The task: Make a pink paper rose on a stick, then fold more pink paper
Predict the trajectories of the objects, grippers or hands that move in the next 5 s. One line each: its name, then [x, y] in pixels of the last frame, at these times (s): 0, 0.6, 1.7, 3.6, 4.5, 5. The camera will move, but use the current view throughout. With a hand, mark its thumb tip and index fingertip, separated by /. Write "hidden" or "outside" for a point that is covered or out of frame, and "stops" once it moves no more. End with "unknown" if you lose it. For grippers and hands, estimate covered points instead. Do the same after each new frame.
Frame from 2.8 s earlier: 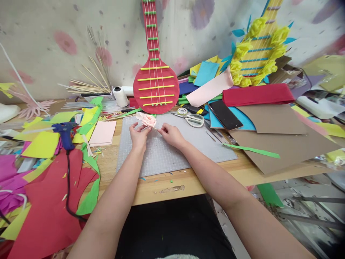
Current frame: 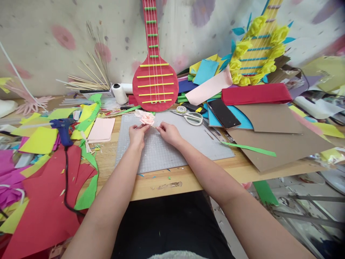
pink paper rose: [147, 119] [147, 119] [145, 124] [133, 118] [137, 117] [132, 119]
thin wooden stick: [154, 127] [153, 127] [154, 131] [162, 114] [168, 118] [169, 118]
left hand: [149, 126]/[136, 125] [144, 123]/[140, 122] [146, 118]/[142, 121] unknown
right hand: [157, 128]/[158, 132] [156, 129]/[157, 132] [154, 134]/[156, 132] [170, 120]/[171, 121] [176, 121]/[175, 119] [177, 124]/[174, 124]

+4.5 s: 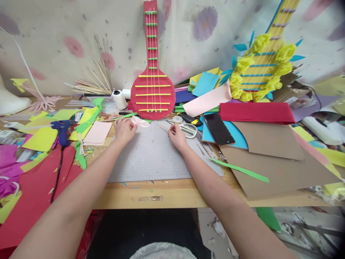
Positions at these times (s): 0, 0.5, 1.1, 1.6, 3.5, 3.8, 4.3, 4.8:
thin wooden stick: [162, 128] [158, 132] [159, 132] [159, 132] [153, 137] stops
pale pink paper square: [98, 132] [98, 132] [100, 131] [101, 131] [97, 130] [62, 117] [145, 130] [108, 112]
left hand: [137, 125]/[133, 128] [109, 135]/[102, 134] [108, 134]/[104, 135] [109, 134]/[104, 134] [96, 128]/[96, 129] [64, 115]/[65, 115] [142, 132]/[143, 133] [106, 110]/[105, 111]
right hand: [170, 131]/[169, 130] [170, 135]/[168, 134] [170, 135]/[168, 134] [170, 134]/[168, 133] [112, 143]/[106, 136] [110, 142]/[107, 141] [158, 133]/[157, 122] [142, 139]/[139, 130]

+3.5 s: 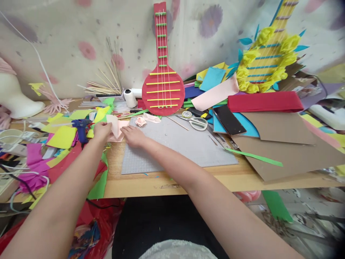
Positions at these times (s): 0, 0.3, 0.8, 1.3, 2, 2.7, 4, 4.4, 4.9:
pale pink paper square: [113, 126] [85, 113] [161, 122] [129, 105] [126, 108] [168, 130] [163, 131] stops
left hand: [110, 125]/[110, 126] [83, 112]/[83, 113] [156, 126]/[156, 127] [123, 105]/[122, 107] [122, 106]/[121, 107] [165, 136]/[166, 135] [155, 131]/[150, 124] [155, 132]/[152, 127] [155, 131]/[156, 131]
right hand: [127, 138]/[121, 132] [124, 137]/[121, 137] [170, 127]/[168, 116] [155, 132]/[151, 124] [141, 143]/[139, 138] [170, 135]/[167, 129] [174, 129]/[174, 125] [173, 129]/[172, 128] [174, 129]/[172, 128]

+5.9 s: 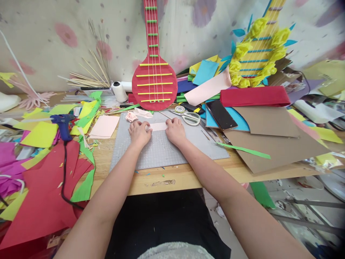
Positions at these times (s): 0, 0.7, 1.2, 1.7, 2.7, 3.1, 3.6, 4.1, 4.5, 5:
left hand: [151, 129]/[149, 126] [132, 128]/[138, 120] [140, 126]/[138, 118] [151, 131]/[151, 121] [152, 133]/[155, 126] [154, 134]/[155, 133] [154, 135]/[155, 134] [154, 135]/[155, 134] [156, 133]/[154, 134] [157, 134]/[156, 133]
right hand: [170, 127]/[167, 123] [175, 125]/[170, 120] [170, 124]/[168, 120] [166, 128]/[162, 122] [166, 127]/[160, 129] [162, 135]/[160, 134] [159, 131]/[158, 129] [160, 130]/[161, 128] [159, 131]/[161, 130] [162, 131]/[162, 129]

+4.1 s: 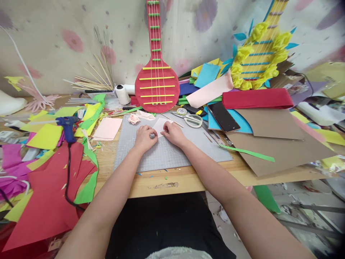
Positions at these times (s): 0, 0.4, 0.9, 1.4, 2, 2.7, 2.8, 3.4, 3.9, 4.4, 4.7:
left hand: [156, 137]/[157, 136] [158, 135]/[157, 136] [159, 136]/[159, 135] [160, 135]/[159, 134] [150, 135]/[157, 130] [156, 135]/[161, 125] [156, 134]/[160, 125] [160, 131]/[160, 124] [160, 131]/[159, 124] [161, 131]/[159, 129] [162, 131]/[160, 131]
right hand: [162, 132]/[163, 130] [162, 133]/[163, 133] [165, 133]/[164, 132] [163, 133]/[162, 130] [171, 128]/[169, 125] [166, 133]/[163, 131] stops

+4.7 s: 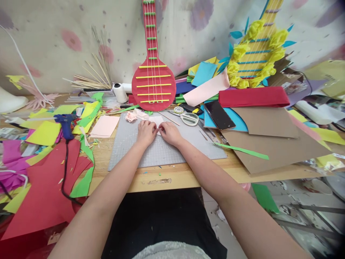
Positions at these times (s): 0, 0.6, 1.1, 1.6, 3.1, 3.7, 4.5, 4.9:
pale pink paper square: [157, 122] [156, 123] [157, 122] [157, 122] [161, 129] [158, 125] [155, 126] [154, 124]
left hand: [159, 129]/[157, 129] [158, 133]/[156, 131] [159, 135]/[156, 130] [155, 132]/[156, 130] [156, 131]/[153, 124] [160, 133]/[158, 127] [150, 129]/[150, 130] [147, 131]/[150, 129]
right hand: [161, 130]/[159, 129] [161, 130]/[159, 129] [161, 131]/[159, 129] [158, 134]/[158, 128] [174, 121]/[172, 117] [172, 121]/[170, 118] [156, 135]/[156, 133] [155, 135]/[155, 133]

